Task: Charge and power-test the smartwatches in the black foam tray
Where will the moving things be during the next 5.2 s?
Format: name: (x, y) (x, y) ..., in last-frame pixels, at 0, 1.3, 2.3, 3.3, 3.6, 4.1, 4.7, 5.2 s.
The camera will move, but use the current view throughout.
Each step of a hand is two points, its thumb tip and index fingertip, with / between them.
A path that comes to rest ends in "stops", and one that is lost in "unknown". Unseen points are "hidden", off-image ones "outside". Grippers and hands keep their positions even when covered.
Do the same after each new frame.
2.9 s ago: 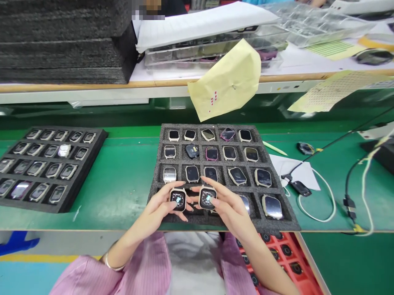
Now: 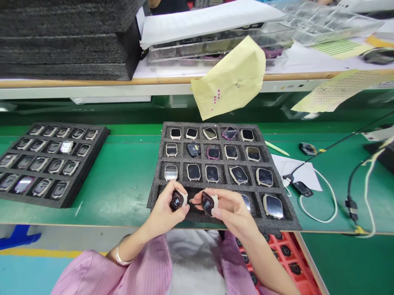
left hand: (188, 204)/(183, 195) (186, 204)/(178, 197) (179, 200)/(184, 190) (189, 201)/(184, 191) (188, 201)/(185, 192) (188, 204)/(183, 195) stops
right hand: (212, 210)/(205, 191) (216, 215)/(210, 196) (210, 199)/(203, 177) (209, 207)/(200, 186) (208, 207)/(201, 187) (208, 209)/(201, 188) (209, 207)/(203, 187) (215, 207)/(204, 188)

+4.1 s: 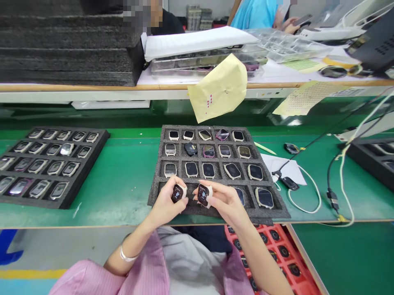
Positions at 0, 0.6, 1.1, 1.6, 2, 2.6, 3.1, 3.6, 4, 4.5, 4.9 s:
square silver smartwatch: (179, 193) (178, 192) (180, 194) (189, 188) (190, 189) (181, 190) (182, 189) (184, 191) (190, 198) (187, 192) (185, 192)
square silver smartwatch: (204, 195) (206, 192) (210, 193) (214, 187) (215, 188) (210, 189) (209, 190) (210, 192) (216, 197) (214, 191) (216, 191)
left hand: (188, 197)/(184, 188) (188, 196)/(183, 188) (190, 197)/(184, 191) (187, 189)/(193, 178) (190, 189)/(194, 180) (189, 194)/(187, 185) (191, 193)/(188, 183) (192, 196)/(190, 187) (200, 196)/(195, 193) (197, 195)/(193, 189) (194, 196)/(191, 187)
right hand: (207, 197)/(200, 180) (209, 195)/(201, 179) (214, 194)/(203, 179) (218, 187)/(209, 169) (216, 186)/(210, 169) (214, 192)/(208, 177) (211, 194)/(204, 177) (211, 194)/(203, 178) (222, 196)/(213, 180) (217, 192)/(207, 177) (220, 192)/(208, 177)

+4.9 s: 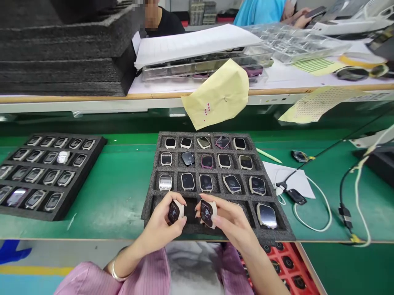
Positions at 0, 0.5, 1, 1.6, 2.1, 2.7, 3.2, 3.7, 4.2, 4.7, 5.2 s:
square silver smartwatch: (175, 211) (180, 203) (180, 204) (176, 204) (166, 205) (164, 207) stops
square silver smartwatch: (208, 213) (207, 203) (207, 205) (207, 203) (205, 205) (207, 204) (209, 207) (209, 204) (205, 204) stops
left hand: (185, 215)/(183, 205) (183, 207)/(185, 187) (181, 205)/(186, 188) (183, 214)/(182, 189) (172, 205)/(174, 193) (169, 209)/(170, 195) (175, 179)/(174, 179) (173, 168)/(176, 168) (174, 182)/(176, 173) (175, 186)/(173, 178) (173, 184)/(173, 177)
right hand: (212, 215)/(201, 195) (211, 206)/(204, 183) (210, 204)/(204, 183) (209, 214)/(207, 182) (205, 214)/(204, 184) (214, 205)/(205, 181) (214, 210)/(203, 195) (213, 203)/(202, 188) (209, 202)/(198, 188) (206, 200)/(198, 185) (205, 206)/(199, 189)

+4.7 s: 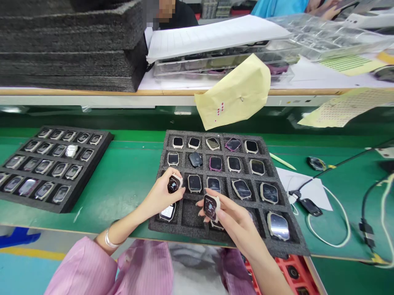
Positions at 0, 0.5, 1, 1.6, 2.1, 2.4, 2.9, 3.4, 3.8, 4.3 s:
square silver smartwatch: (174, 184) (172, 183) (170, 183) (169, 184) (169, 185) (168, 183) (177, 186) (169, 189) stops
left hand: (182, 188)/(180, 180) (180, 187)/(180, 179) (179, 186)/(178, 177) (178, 188)/(179, 177) (178, 188)/(179, 180) (181, 187)/(178, 175) (176, 187)/(183, 173) (181, 193)/(178, 180) (177, 195)/(177, 188) (179, 195)/(176, 189)
right hand: (215, 207)/(206, 189) (215, 214)/(209, 194) (216, 216)/(209, 195) (215, 216)/(209, 194) (219, 212)/(210, 190) (219, 207)/(208, 185) (215, 204)/(209, 185) (216, 205)/(207, 183) (213, 218)/(210, 204) (213, 216)/(207, 196)

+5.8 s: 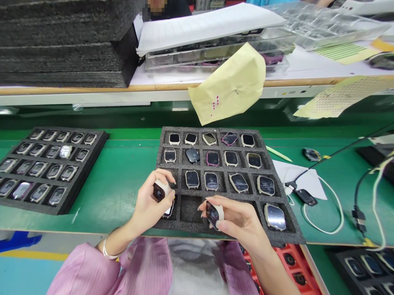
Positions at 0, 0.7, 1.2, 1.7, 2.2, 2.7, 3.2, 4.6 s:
square silver smartwatch: (214, 214) (208, 201) (206, 202) (206, 198) (210, 204) (215, 191) (205, 179) (203, 183)
square silver smartwatch: (161, 190) (172, 184) (171, 186) (166, 186) (168, 182) (186, 173) (178, 171) (175, 174)
left hand: (174, 188)/(166, 188) (174, 188)/(178, 167) (177, 191)/(180, 171) (177, 189)/(175, 181) (174, 186)/(176, 179) (191, 178)/(195, 171) (185, 177)/(187, 169) (184, 177)/(184, 170)
right hand: (216, 220)/(207, 199) (213, 200)/(203, 178) (212, 200)/(204, 178) (214, 199)/(205, 177) (212, 203)/(203, 186) (221, 190)/(208, 175) (207, 178)/(197, 169) (206, 182)/(195, 171)

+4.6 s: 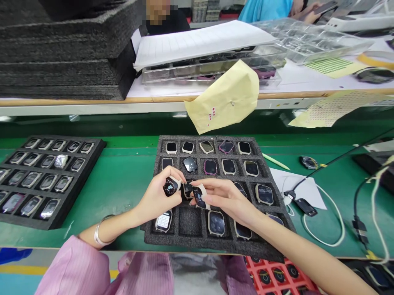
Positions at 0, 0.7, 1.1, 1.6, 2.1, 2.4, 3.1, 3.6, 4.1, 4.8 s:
square silver smartwatch: (199, 196) (204, 187) (204, 189) (199, 193) (200, 196) (200, 198) (201, 198) (202, 200) (201, 194) (203, 190)
left hand: (180, 189)/(180, 183) (178, 190)/(187, 173) (181, 191)/(187, 176) (178, 190)/(179, 184) (176, 193)/(181, 185) (175, 194)/(179, 187) (176, 192)/(178, 185) (175, 191)/(177, 184) (181, 194)/(180, 183) (181, 191)/(188, 173)
right hand: (202, 196)/(191, 183) (207, 186)/(198, 173) (204, 188)/(197, 175) (202, 197)/(193, 180) (202, 202)/(194, 186) (203, 206)/(194, 190) (202, 206)/(194, 190) (203, 206)/(195, 191) (204, 197)/(194, 183) (204, 191)/(195, 173)

